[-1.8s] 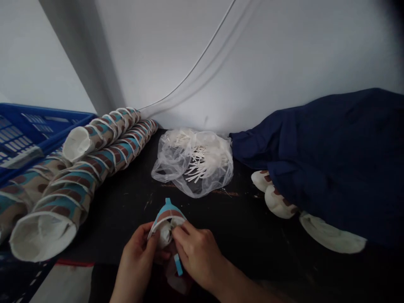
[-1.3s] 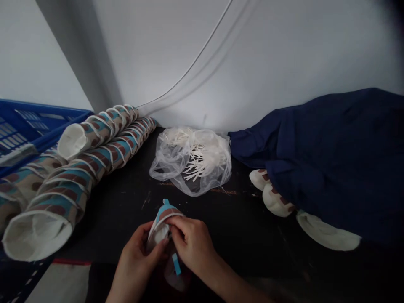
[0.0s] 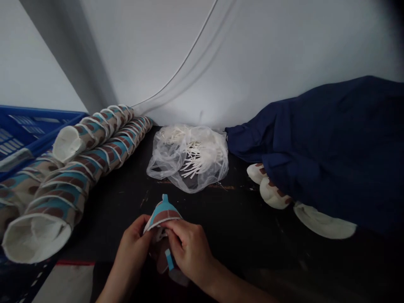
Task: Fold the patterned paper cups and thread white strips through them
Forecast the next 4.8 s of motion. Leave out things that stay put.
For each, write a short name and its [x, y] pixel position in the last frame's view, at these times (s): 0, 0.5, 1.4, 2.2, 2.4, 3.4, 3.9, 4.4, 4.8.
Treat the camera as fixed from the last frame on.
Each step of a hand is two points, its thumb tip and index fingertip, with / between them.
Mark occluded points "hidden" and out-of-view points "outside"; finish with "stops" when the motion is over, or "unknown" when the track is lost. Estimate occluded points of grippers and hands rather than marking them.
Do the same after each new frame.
left hand: [161, 225]/[158, 227] [159, 219]/[157, 226] [160, 222]/[158, 229] [160, 221]/[155, 227] [160, 224]/[157, 226] [173, 227]/[173, 213] [175, 233]/[176, 223] [176, 221]/[176, 220] [172, 219]/[171, 219]
right hand: [169, 230]/[154, 224] [166, 221]/[157, 224] [170, 230]/[160, 226] [169, 226]/[156, 223] [167, 233]/[155, 224] [181, 222]/[171, 216] [180, 224]/[170, 213] [184, 229]/[175, 219] [180, 224]/[168, 211]

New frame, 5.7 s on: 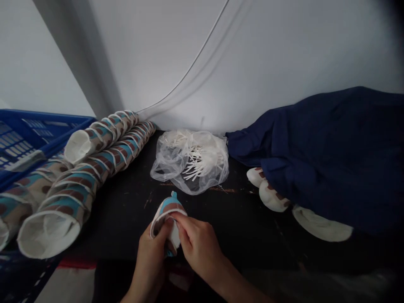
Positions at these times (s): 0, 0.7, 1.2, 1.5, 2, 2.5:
patterned fabric cup with teal tab: [169, 221] [164, 223] [175, 228] [180, 242] [173, 243] [170, 244]
red-handled threading tool: hidden hidden [192, 237] [194, 216] [192, 222] [191, 224]
left hand: [173, 218]/[171, 217] [162, 221]/[165, 215] [157, 214]/[161, 211] [172, 234]/[168, 233] [166, 237]/[167, 227] [171, 249]/[176, 234]
right hand: [180, 225]/[167, 214] [195, 229]/[178, 217] [191, 229]/[180, 229] [189, 227]/[192, 228] [190, 251]/[180, 231] [184, 254]/[182, 232]

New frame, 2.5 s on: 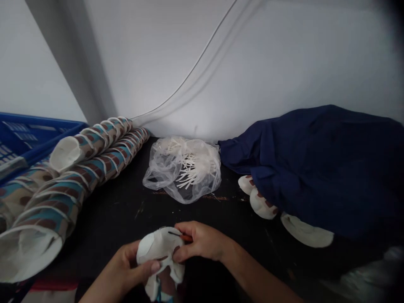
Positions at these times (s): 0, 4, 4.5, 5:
patterned fabric cup with teal tab: [263, 204] [263, 204] [262, 209] [262, 214]
red-handled threading tool: [183, 237] hidden hidden [246, 200]
left hand: [162, 264]/[168, 247] [70, 141]/[75, 135] unknown

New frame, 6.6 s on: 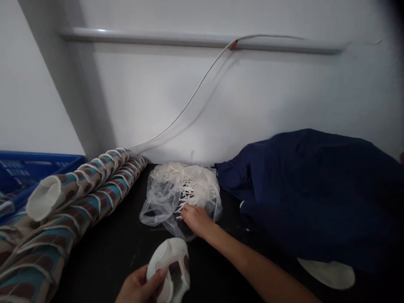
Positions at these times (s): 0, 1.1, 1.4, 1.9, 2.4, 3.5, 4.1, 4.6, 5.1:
patterned fabric cup with teal tab: hidden [167, 268] [166, 268] [165, 269] [164, 271] [171, 254] [165, 252] [163, 250] [161, 265]
white strip: [184, 210] [185, 236] [185, 236] [189, 240] [190, 243] hidden [188, 235] [184, 240] [189, 240]
red-handled threading tool: hidden [180, 270] [179, 270] [176, 273] [173, 275] hidden hidden hidden hidden
right hand: [179, 217]/[180, 217] [179, 277]/[182, 283] [178, 280]/[179, 283] [181, 279]/[176, 284] [182, 278]/[174, 286] unknown

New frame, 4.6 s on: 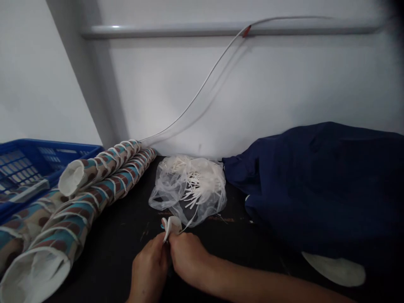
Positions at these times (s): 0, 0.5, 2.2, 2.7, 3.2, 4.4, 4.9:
patterned fabric cup with teal tab: [170, 229] [167, 238] [169, 265] [172, 268] hidden [164, 248] [164, 254]
white strip: [189, 223] [194, 221] hidden hidden hidden [174, 231] [187, 248]
red-handled threading tool: hidden hidden [188, 244] [181, 251] hidden [182, 252] [184, 253]
left hand: [164, 243]/[172, 237] [157, 250]/[167, 244] unknown
right hand: [176, 243]/[170, 248] [179, 243]/[180, 242] [177, 255]/[171, 256] [174, 255]/[173, 259] [193, 236]/[187, 241] [173, 253]/[172, 261] [178, 248]/[170, 242]

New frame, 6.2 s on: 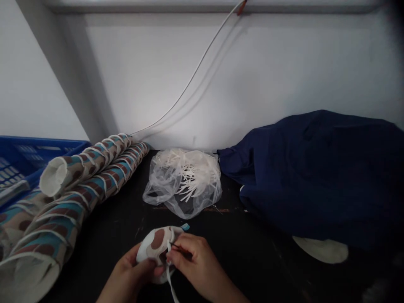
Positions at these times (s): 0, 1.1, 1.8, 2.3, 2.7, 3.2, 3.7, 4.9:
patterned fabric cup with teal tab: [159, 248] [160, 252] [156, 250] [158, 246] [156, 239] [159, 234] [163, 253] [158, 252]
white strip: [170, 280] [173, 291] [173, 287] [173, 282] [177, 285] [182, 290] [187, 295] [181, 277]
red-handled threading tool: [181, 250] [178, 260] [169, 257] [170, 253] [173, 249] [178, 245] [182, 240] [182, 252]
left hand: [164, 258]/[165, 240] [168, 255]/[165, 255] [163, 249]/[160, 251] [162, 251]/[159, 243] [157, 255]/[163, 250] [159, 247]/[160, 242] [169, 247]/[168, 263] [158, 241]/[159, 231]
right hand: [170, 253]/[172, 267] [170, 263]/[156, 265] [175, 262]/[164, 270] [175, 260]/[168, 271] [169, 257]/[160, 272] [174, 249]/[170, 257] [174, 247]/[175, 258] [176, 262]/[171, 250]

